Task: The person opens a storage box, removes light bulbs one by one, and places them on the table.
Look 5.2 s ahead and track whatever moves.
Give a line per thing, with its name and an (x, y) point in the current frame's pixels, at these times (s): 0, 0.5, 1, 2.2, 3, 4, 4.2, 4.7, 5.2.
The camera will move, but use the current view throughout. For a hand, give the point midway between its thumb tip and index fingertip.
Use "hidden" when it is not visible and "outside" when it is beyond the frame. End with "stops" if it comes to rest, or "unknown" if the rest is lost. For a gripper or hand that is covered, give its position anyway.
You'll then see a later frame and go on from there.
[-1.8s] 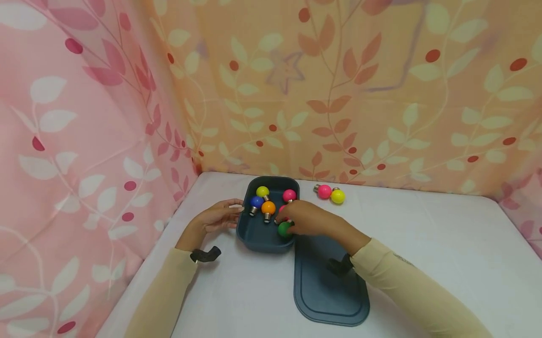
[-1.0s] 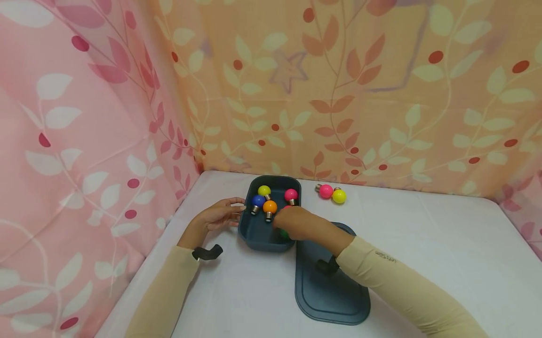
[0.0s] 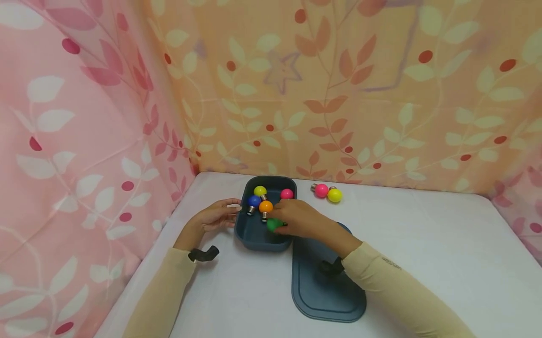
green light bulb: (274, 224) (286, 214) (314, 202) (350, 189) (353, 193) (351, 195) stops
right hand: (270, 229) (285, 214) (312, 198) (351, 185) (356, 188) (358, 190) (360, 190) (364, 188) (358, 184)

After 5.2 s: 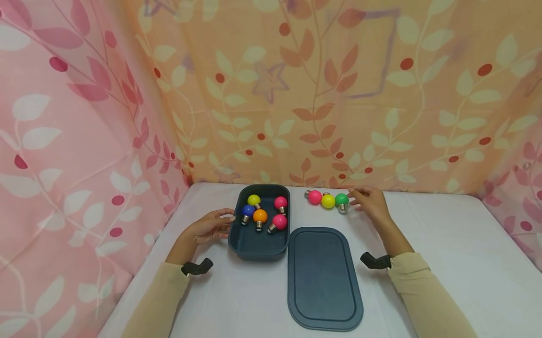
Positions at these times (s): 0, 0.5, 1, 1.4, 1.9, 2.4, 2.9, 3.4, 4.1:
right hand: (350, 188) (336, 190) (316, 202) (303, 211) (285, 218) (272, 226) stops

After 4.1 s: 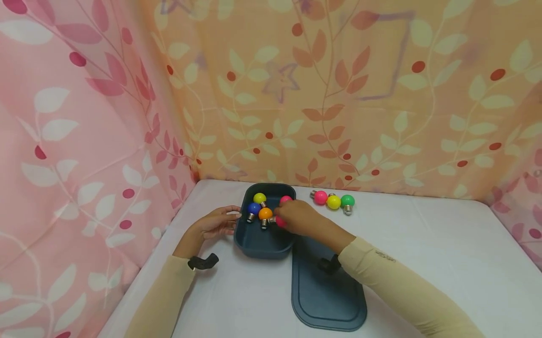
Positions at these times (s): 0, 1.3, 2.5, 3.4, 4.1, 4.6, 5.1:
pink light bulb: (280, 221) (301, 215) (325, 210) (343, 201) (354, 199) (362, 199) (364, 205)
right hand: (279, 223) (300, 218) (326, 211) (343, 201) (357, 197) (364, 198) (367, 203)

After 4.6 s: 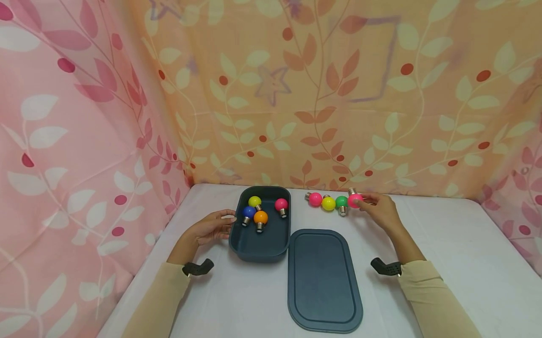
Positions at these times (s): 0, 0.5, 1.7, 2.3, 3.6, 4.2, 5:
right hand: (358, 199) (361, 203) (358, 206) (358, 206) (358, 203) (365, 196) (343, 197)

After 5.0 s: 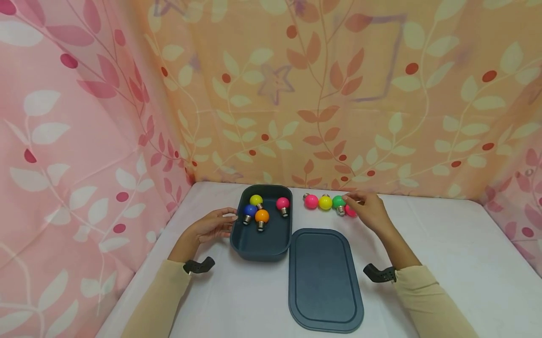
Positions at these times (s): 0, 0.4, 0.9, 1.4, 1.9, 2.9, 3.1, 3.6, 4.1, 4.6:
right hand: (345, 197) (325, 206) (292, 213) (268, 213) (261, 212) (256, 219) (255, 220) (252, 223) (254, 221) (261, 219)

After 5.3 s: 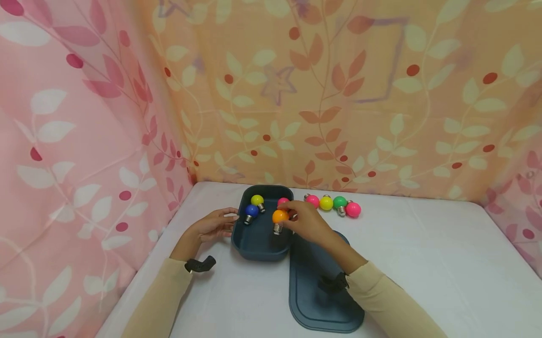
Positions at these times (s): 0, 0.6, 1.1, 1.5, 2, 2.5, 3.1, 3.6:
orange light bulb: (279, 218) (294, 215) (305, 208) (310, 206) (313, 210) stops
right hand: (277, 217) (292, 214) (305, 206) (310, 206) (314, 210) stops

